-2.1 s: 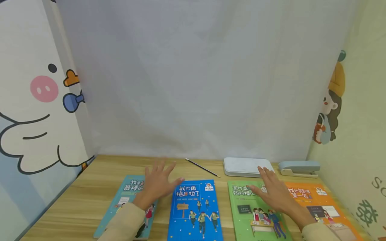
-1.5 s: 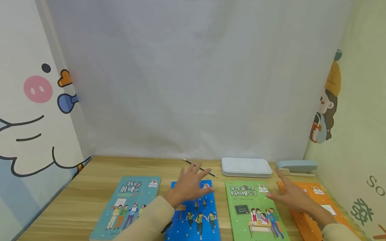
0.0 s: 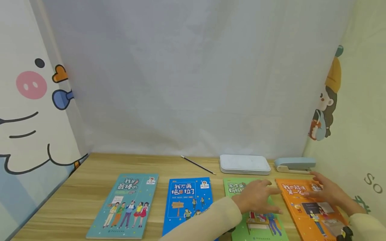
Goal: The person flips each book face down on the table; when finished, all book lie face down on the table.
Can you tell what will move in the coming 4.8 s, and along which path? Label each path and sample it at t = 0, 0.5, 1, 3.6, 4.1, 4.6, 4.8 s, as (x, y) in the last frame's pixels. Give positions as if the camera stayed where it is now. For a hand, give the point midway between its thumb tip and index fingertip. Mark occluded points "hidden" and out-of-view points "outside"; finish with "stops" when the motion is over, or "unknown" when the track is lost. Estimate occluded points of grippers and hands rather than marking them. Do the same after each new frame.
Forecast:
orange book: (310, 208) (310, 208) (310, 208) (316, 207) (316, 203) (314, 198) (317, 196)
left hand: (275, 196) (289, 206) (297, 216) (299, 225) (297, 225) (296, 222) (298, 221)
right hand: (297, 179) (296, 180) (296, 180) (305, 175) (306, 172) (303, 167) (305, 164)

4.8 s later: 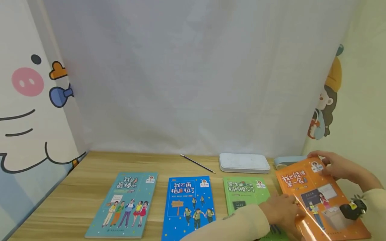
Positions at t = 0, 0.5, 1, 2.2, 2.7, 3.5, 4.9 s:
orange book: (317, 195) (318, 188) (319, 182) (316, 177) (314, 172) (317, 173) (312, 172)
left hand: (298, 221) (299, 214) (301, 212) (321, 204) (315, 194) (300, 179) (289, 168)
right hand: (305, 163) (309, 153) (314, 147) (327, 142) (324, 143) (322, 144) (327, 146)

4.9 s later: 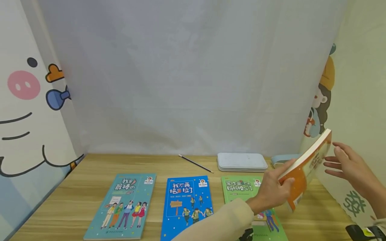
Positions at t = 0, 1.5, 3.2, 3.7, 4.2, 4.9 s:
orange book: (308, 169) (308, 173) (304, 179) (302, 184) (304, 186) (305, 189)
left hand: (286, 166) (287, 166) (281, 169) (278, 173) (277, 177) (278, 179)
right hand: (323, 144) (315, 159) stops

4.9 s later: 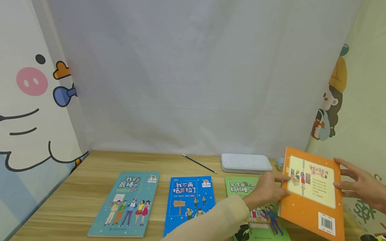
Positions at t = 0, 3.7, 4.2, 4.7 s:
orange book: (311, 193) hidden hidden (317, 210)

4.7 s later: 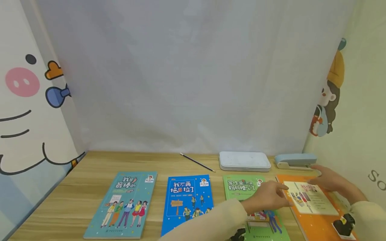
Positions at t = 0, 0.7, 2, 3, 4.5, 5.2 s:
left hand: (283, 191) (262, 195) (242, 230) stops
right hand: (299, 171) (272, 167) (250, 173) (249, 173) (252, 177) (253, 172)

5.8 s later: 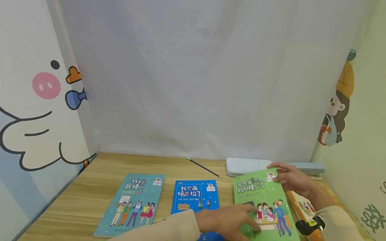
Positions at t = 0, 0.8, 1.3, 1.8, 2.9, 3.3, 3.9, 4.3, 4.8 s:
green book: (263, 204) (262, 196) (258, 190) (255, 185) (257, 178) (263, 177) (258, 179) (256, 182) (256, 182)
left hand: (250, 230) (261, 211) (275, 210) (277, 210) (256, 188) (252, 182) (247, 178) (244, 175) (242, 172)
right hand: (263, 169) (267, 159) (267, 155) (267, 151) (270, 150) (271, 150) (267, 147) (268, 144) (268, 151)

